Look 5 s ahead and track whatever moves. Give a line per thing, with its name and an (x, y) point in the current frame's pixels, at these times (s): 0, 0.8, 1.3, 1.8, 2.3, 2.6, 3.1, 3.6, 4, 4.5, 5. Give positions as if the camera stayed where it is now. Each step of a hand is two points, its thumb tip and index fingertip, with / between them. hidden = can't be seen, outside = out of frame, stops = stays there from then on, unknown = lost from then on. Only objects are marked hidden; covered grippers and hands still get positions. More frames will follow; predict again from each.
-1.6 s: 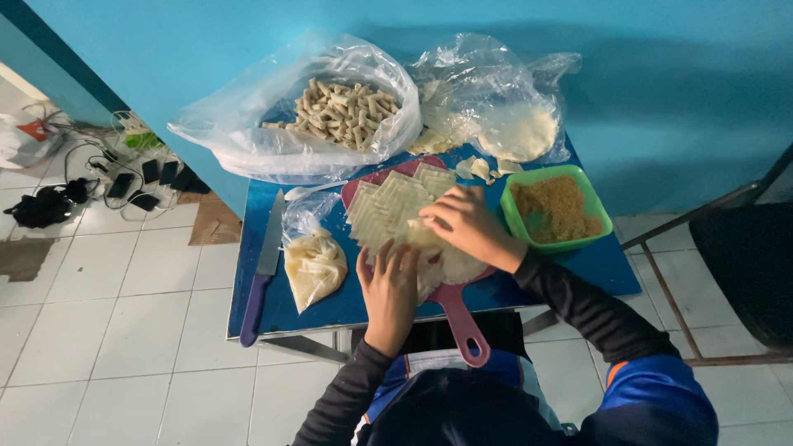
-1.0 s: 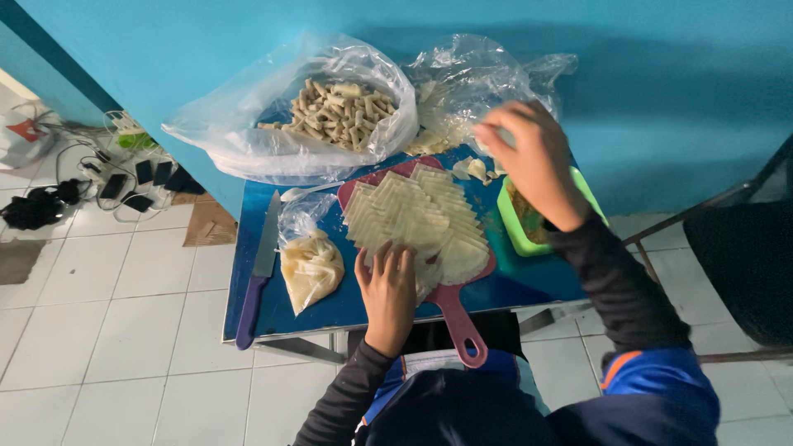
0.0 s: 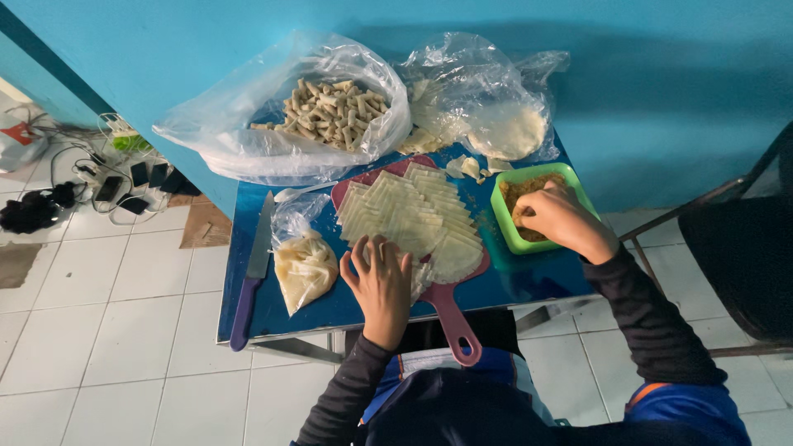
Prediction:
left hand: (408, 254)/(392, 249) (413, 255)/(393, 249) (415, 252)/(392, 246) (408, 250)/(388, 244) (408, 251)/(401, 244) (410, 247)/(401, 235) (416, 249)/(412, 237) (418, 250)/(412, 232) (417, 252)/(410, 235) (423, 260)/(424, 242) (410, 241)/(406, 234)
right hand: (518, 221)/(520, 220) (414, 248)/(411, 238) (419, 245)/(418, 237) (437, 229)/(438, 225) (436, 232)/(438, 225) (432, 231)/(432, 223) (430, 233)/(427, 219) (428, 235)/(425, 228) (430, 248)/(424, 240) (433, 250)/(421, 240) (426, 243)/(423, 232)

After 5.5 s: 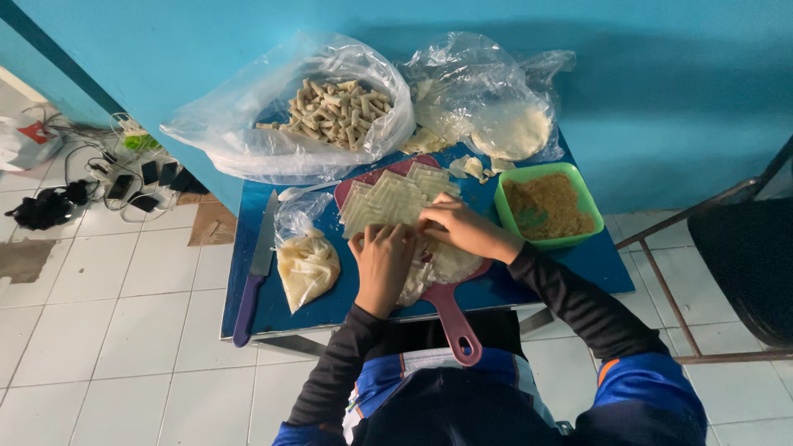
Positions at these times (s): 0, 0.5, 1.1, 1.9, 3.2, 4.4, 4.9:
left hand: (414, 238)/(409, 234) (419, 245)/(414, 237) (413, 241)/(410, 233) (413, 242)/(409, 228) (403, 259)/(410, 241) (399, 264)/(403, 244) (406, 252)/(393, 244)
right hand: (425, 237)/(422, 226) (430, 241)/(431, 230) (427, 237)/(424, 225) (426, 235)/(426, 224) (420, 223)/(407, 211) (535, 212)/(547, 204) (526, 231)/(528, 228)

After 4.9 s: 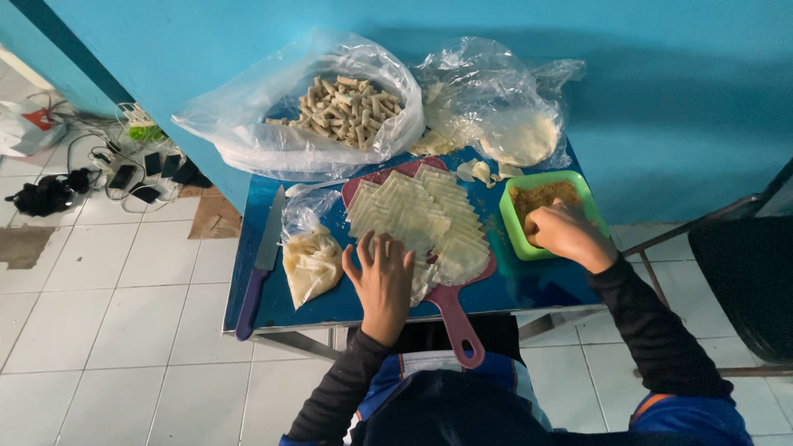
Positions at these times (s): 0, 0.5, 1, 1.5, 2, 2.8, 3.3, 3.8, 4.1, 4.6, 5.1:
left hand: (409, 253)/(397, 244) (411, 249)/(396, 241) (409, 246)/(391, 240) (419, 247)/(395, 245) (408, 248)/(388, 238) (411, 245)/(402, 233) (418, 236)/(411, 232) (423, 242)/(416, 231) (423, 240)/(416, 231) (417, 250)/(415, 236) (415, 242)/(410, 240)
right hand: (529, 238)/(530, 234) (533, 226)/(536, 225) (442, 213)/(447, 213) (421, 244)/(417, 235) (420, 239)/(421, 232) (426, 235)/(425, 226) (445, 229)/(446, 221) (431, 227)/(434, 219) (433, 235)/(432, 231) (439, 244)/(431, 238) (439, 239)/(430, 231)

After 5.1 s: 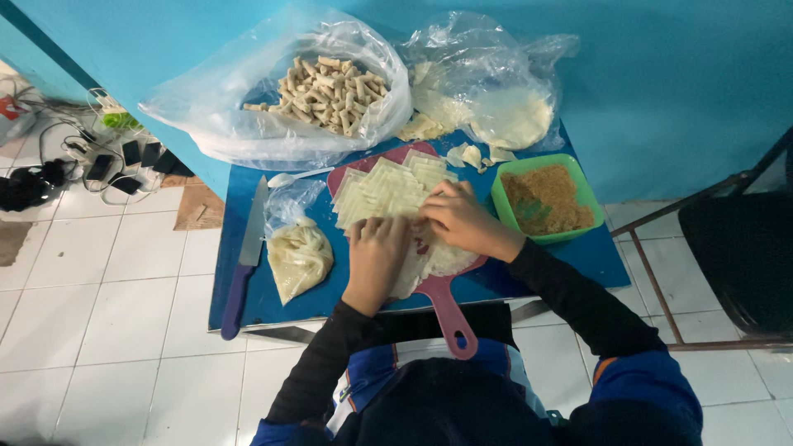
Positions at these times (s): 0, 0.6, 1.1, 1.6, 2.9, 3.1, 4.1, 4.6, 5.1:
thin spring roll wrapper: (415, 221) (412, 219) (410, 215) (411, 218) (403, 213) (405, 211) (398, 205) (412, 198) hidden
left hand: (406, 230)/(401, 228) (413, 237)/(402, 226) (403, 224)/(399, 220) (407, 227)/(400, 220) (397, 225)/(397, 210) (402, 223)/(393, 212) (401, 252)/(404, 224) (406, 249)/(408, 225) (402, 245)/(406, 223)
right hand: (430, 226)/(421, 219) (417, 225)/(416, 216) (419, 222)/(416, 210) (417, 224)/(416, 212) (414, 216)/(411, 207) (412, 216)/(411, 206) (408, 210)/(398, 196) (418, 198)/(416, 194) (511, 146)/(516, 148)

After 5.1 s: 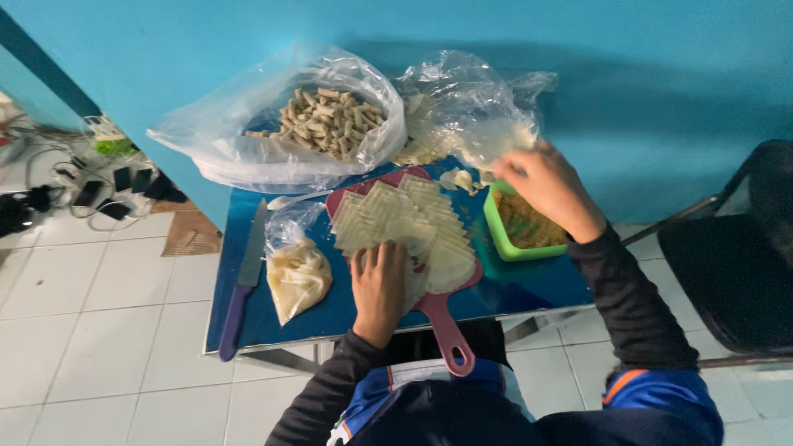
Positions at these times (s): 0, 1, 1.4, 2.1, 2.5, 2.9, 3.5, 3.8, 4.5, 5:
left hand: (398, 266)/(400, 245) (383, 264)/(383, 245) (391, 255)/(372, 245) (400, 253)/(379, 241) (396, 249)/(374, 236) (392, 253)/(382, 248) (400, 243)/(391, 242) (400, 243)/(397, 240) (402, 257)/(408, 243) (404, 256)/(406, 245)
right hand: (500, 171)/(504, 173) (512, 241)/(510, 239) (517, 223)/(520, 224) (406, 249)/(406, 241) (411, 244)/(409, 236) (410, 250)/(409, 242) (415, 239)/(417, 230) (432, 231)/(429, 225) (423, 233)/(424, 225) (422, 238)/(424, 231)

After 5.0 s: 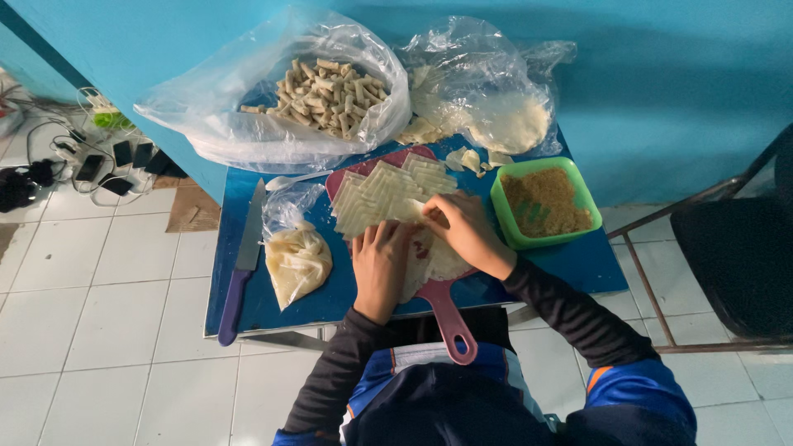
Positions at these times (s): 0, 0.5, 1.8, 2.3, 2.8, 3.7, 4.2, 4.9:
left hand: (407, 238)/(409, 227) (407, 240)/(412, 225) (402, 246)/(409, 229) (403, 247)/(408, 230) (403, 243)/(404, 230) (401, 220)/(397, 219) (399, 226)/(398, 222) (401, 228)/(397, 223)
right hand: (426, 221)/(428, 213) (422, 226)/(427, 220) (428, 209)/(429, 206) (429, 225)/(416, 222) (428, 231)/(422, 223) (413, 219)/(411, 210) (420, 221)/(416, 212) (411, 228)/(414, 213)

